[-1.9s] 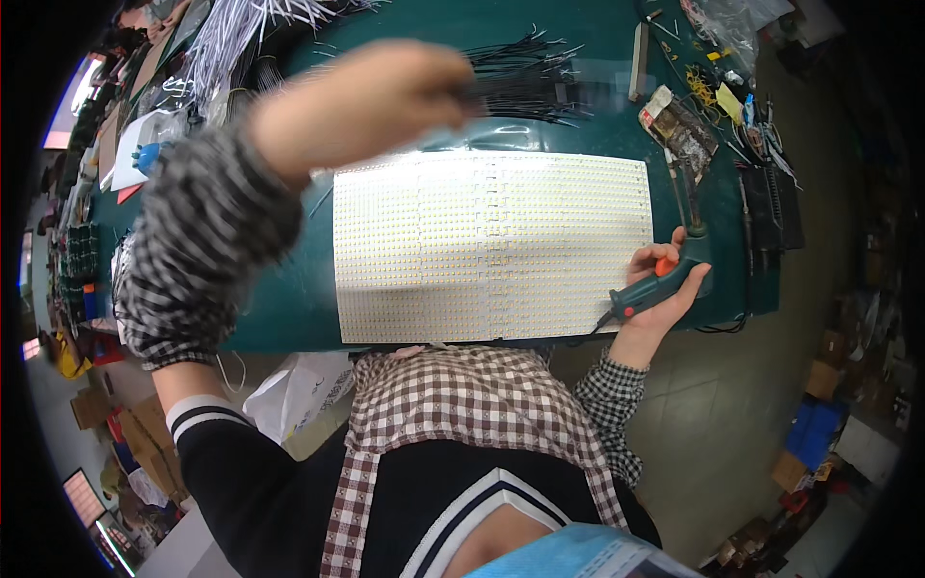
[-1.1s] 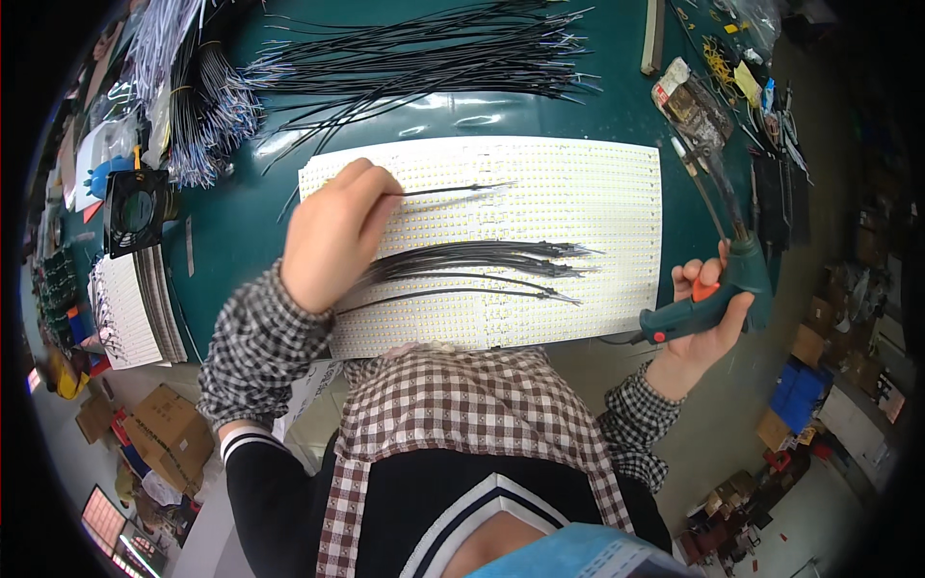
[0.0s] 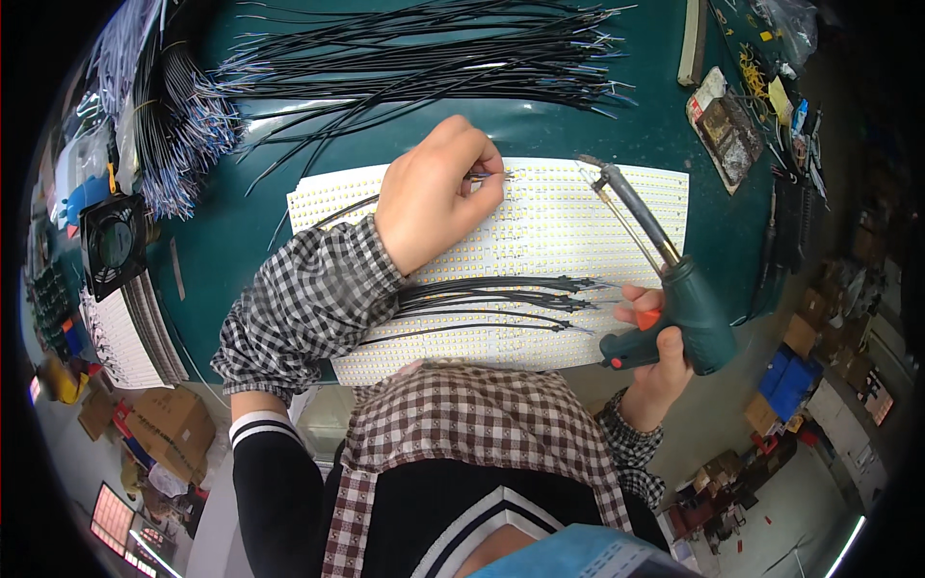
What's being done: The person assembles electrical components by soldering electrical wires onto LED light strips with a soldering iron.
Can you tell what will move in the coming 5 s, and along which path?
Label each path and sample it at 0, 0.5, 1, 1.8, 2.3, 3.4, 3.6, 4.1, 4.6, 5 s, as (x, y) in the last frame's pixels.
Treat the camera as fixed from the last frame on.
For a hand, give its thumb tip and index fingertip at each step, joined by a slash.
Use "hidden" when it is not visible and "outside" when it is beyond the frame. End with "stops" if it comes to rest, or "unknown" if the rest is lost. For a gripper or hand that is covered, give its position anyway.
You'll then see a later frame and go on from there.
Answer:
green soldering gun: (682, 275) (649, 283) (643, 283) (626, 281) (630, 283) (641, 276) (639, 276) (628, 276) (624, 275) (636, 277)
right hand: (668, 332)/(661, 275) (633, 335)/(618, 302) (626, 336)/(615, 306) (589, 335)/(598, 316) (589, 335)/(604, 307) (624, 327)/(612, 302) (619, 330)/(609, 310) (593, 328)/(599, 316) (591, 326)/(604, 299) (599, 328)/(604, 317)

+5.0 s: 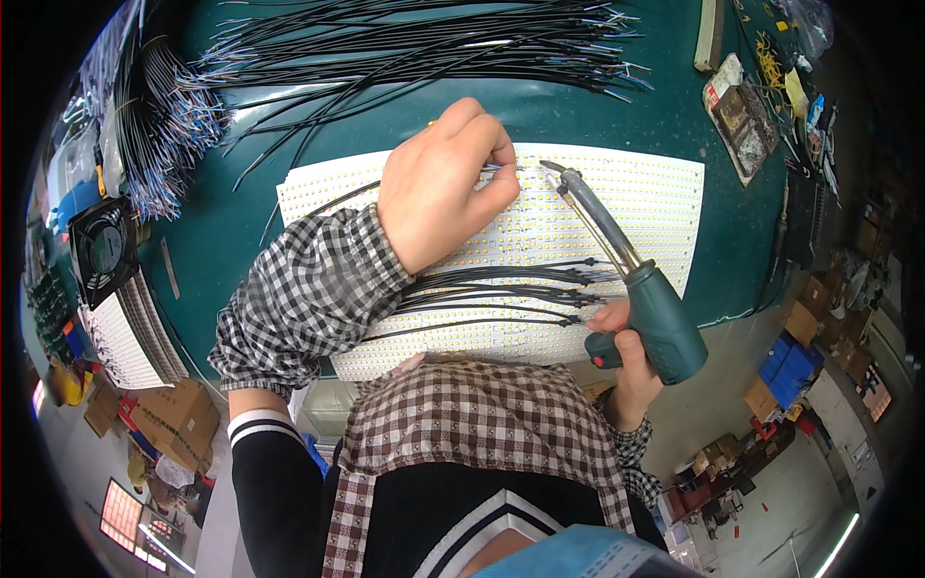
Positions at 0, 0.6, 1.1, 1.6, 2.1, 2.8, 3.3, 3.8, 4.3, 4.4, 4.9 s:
green soldering gun: (646, 277) (695, 292) (709, 304) (700, 301) (672, 296) (634, 295) (624, 291) (633, 294) (650, 288) stops
black wire: hidden (544, 257) (500, 223) (529, 209) (492, 194) (482, 192) (491, 193) (500, 193) (511, 194) (513, 194) (493, 187)
left hand: (502, 173)/(497, 162) (520, 261)/(523, 247) (478, 238)/(473, 229) (511, 210)/(507, 198) (496, 196)/(487, 186) (495, 192)/(488, 185) unknown
right hand: (605, 331)/(610, 319) (674, 346)/(654, 313) (686, 360)/(667, 318) (679, 360)/(662, 313) (649, 356)/(635, 307) (595, 346)/(608, 319) (584, 341)/(620, 287) (602, 346)/(602, 322) (619, 339)/(621, 298) stops

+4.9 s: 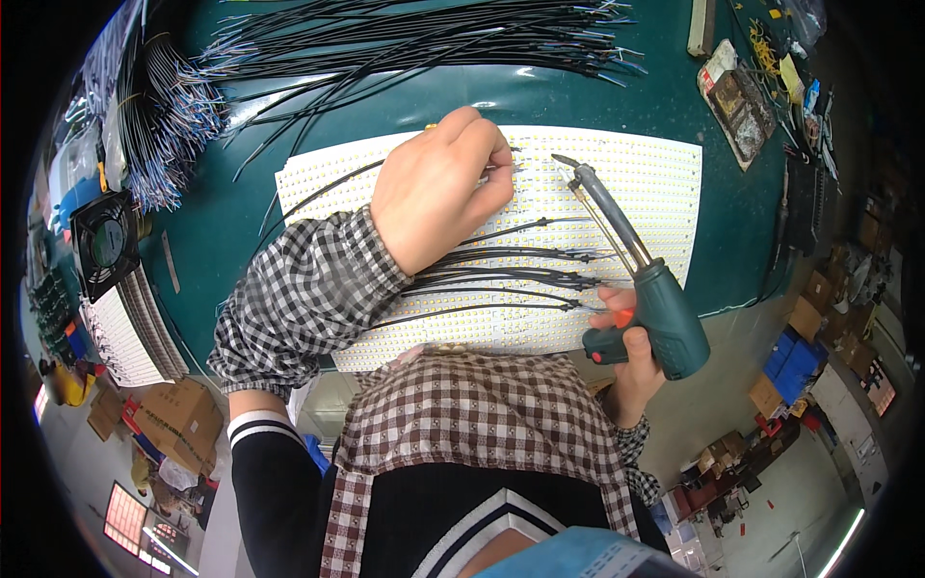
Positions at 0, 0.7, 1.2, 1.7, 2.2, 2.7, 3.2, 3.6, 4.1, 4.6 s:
green soldering gun: (653, 276) (630, 277) (632, 279) (655, 280) (692, 294) (698, 311) (703, 293) (692, 288) (682, 292) (668, 295)
black wire: (488, 169) (491, 172) (490, 172) (488, 171) (369, 215) stops
black wire: (487, 236) (487, 236) (487, 236) (487, 236) (487, 236) (487, 236) (518, 213) (368, 240) (360, 234) (360, 226)
left hand: (499, 170)/(492, 161) (501, 173)/(490, 163) (500, 175)/(491, 164) (498, 175)/(490, 165) (574, 566)/outside (529, 364)/(573, 328) (498, 222)/(494, 212) (506, 216)/(505, 201) (491, 195)/(492, 185) (497, 195)/(488, 186)
right hand: (626, 329)/(623, 287) (591, 331)/(601, 307) (590, 331)/(614, 286) (625, 334)/(617, 309) (678, 352)/(662, 295) (685, 359)/(678, 300) (694, 343)/(675, 294) (682, 339)/(664, 297) (667, 347)/(652, 301) (651, 348)/(645, 292)

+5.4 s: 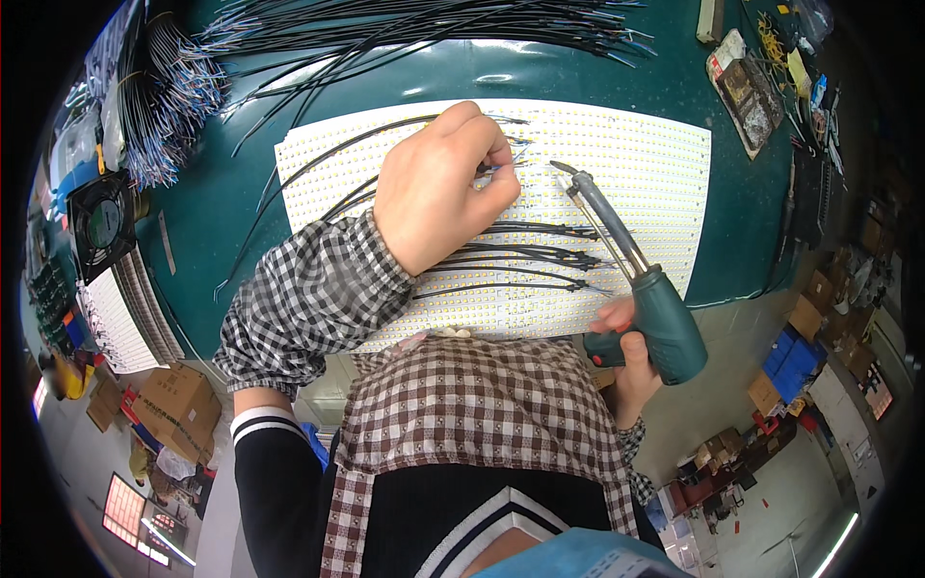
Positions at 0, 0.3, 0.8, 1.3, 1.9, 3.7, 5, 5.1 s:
green soldering gun: (650, 282) (643, 280) (637, 279) (631, 278) (649, 277) (630, 276) (704, 304) (704, 304)
black wire: (363, 199) (362, 199) (362, 199) (363, 198) (359, 200) hidden (389, 162) (389, 162)
right hand: (630, 338)/(614, 312) (621, 335)/(607, 317) (615, 333)/(603, 317) (597, 329)/(600, 313) (628, 331)/(614, 305) (591, 327)/(600, 311) (685, 357)/(669, 312) (686, 357)/(670, 313)

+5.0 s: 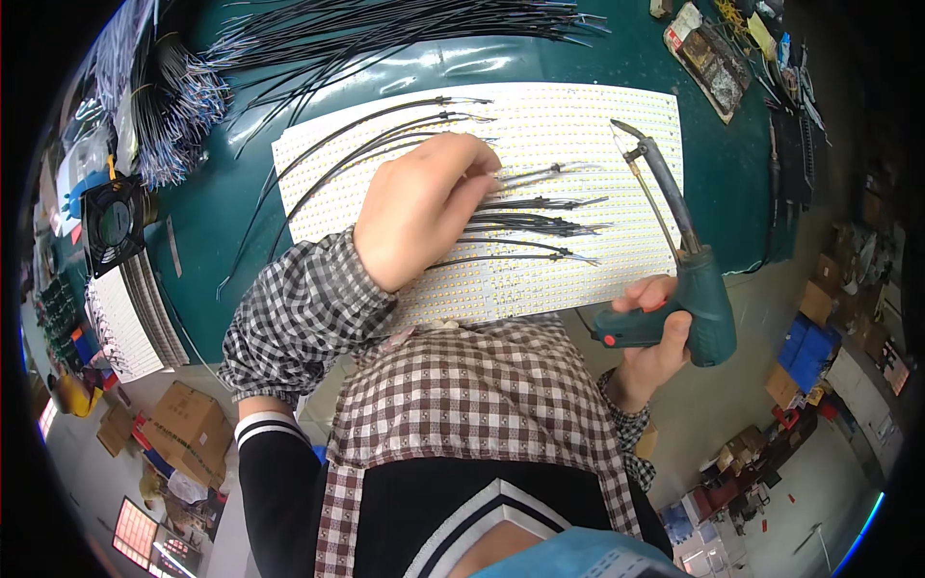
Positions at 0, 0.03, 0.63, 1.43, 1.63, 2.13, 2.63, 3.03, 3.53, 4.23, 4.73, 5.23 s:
green soldering gun: (697, 263) (696, 262) (686, 254) (660, 255) (655, 257) (640, 264) (620, 265) (618, 264) (614, 264) (626, 263) stops
black wire: (506, 179) (500, 173) (503, 152) (459, 168) (457, 167) (460, 170) (460, 170) (459, 170) (460, 171) (458, 169) (460, 164) (467, 164)
left hand: (485, 190)/(484, 176) (483, 185)/(482, 171) (495, 156)/(487, 145) (477, 169)/(470, 163) (478, 168)/(472, 162) (478, 169)/(469, 164) (480, 168)/(470, 163) (480, 167)/(471, 164) (479, 167)/(470, 164) (478, 167)/(469, 164) (482, 165)/(475, 159) (486, 164)/(480, 158)
right hand: (684, 318)/(663, 279) (685, 318)/(664, 279) (674, 311)/(649, 280) (642, 312)/(623, 272) (639, 314)/(626, 269) (623, 319)/(606, 288) (589, 319)/(592, 305) (584, 319)/(590, 302) (579, 320)/(588, 300) (590, 320)/(592, 288) (596, 315)/(598, 283) (594, 318)/(594, 290)

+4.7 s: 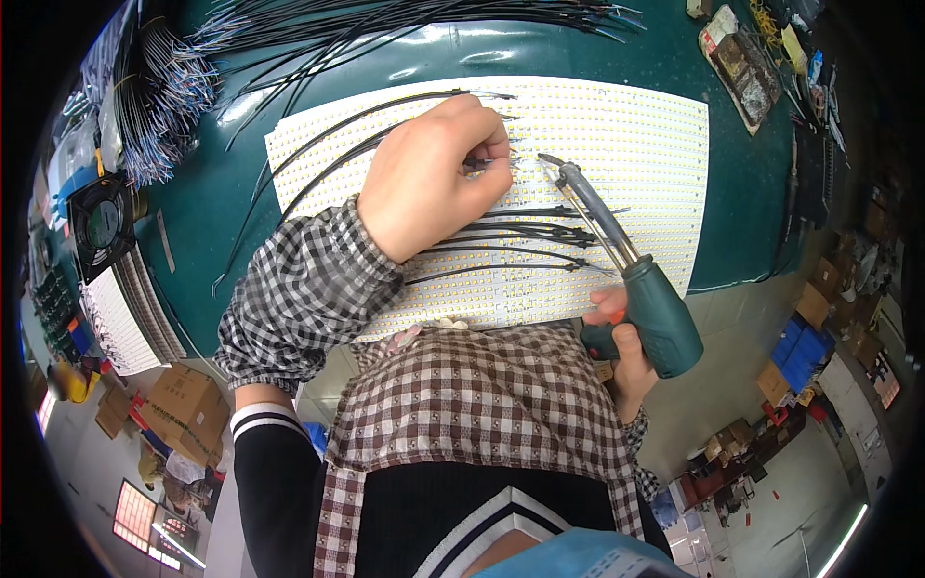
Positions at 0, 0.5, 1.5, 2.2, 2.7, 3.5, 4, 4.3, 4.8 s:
green soldering gun: (642, 273) (641, 273) (633, 273) (629, 273) (641, 273) (697, 286) (687, 287) (681, 285) (663, 290)
black wire: (476, 163) (483, 163) (487, 166) (486, 166) (486, 166) (354, 212) stops
black wire: hidden hidden hidden hidden hidden (489, 201) (516, 188) (509, 177) (485, 182)
left hand: (498, 164)/(491, 157) (503, 163)/(496, 155) (503, 166)/(494, 160) (503, 166)/(494, 160) (503, 166)/(493, 160) (468, 213)/(466, 203) (503, 199)/(499, 189) (491, 181)/(489, 172) (496, 184)/(489, 176)
right hand: (608, 326)/(611, 292) (605, 328)/(607, 299) (594, 328)/(602, 306) (588, 324)/(599, 306) (602, 327)/(605, 310) (675, 337)/(659, 305) (666, 342)/(647, 310) (660, 343)/(642, 307) (640, 346)/(628, 298)

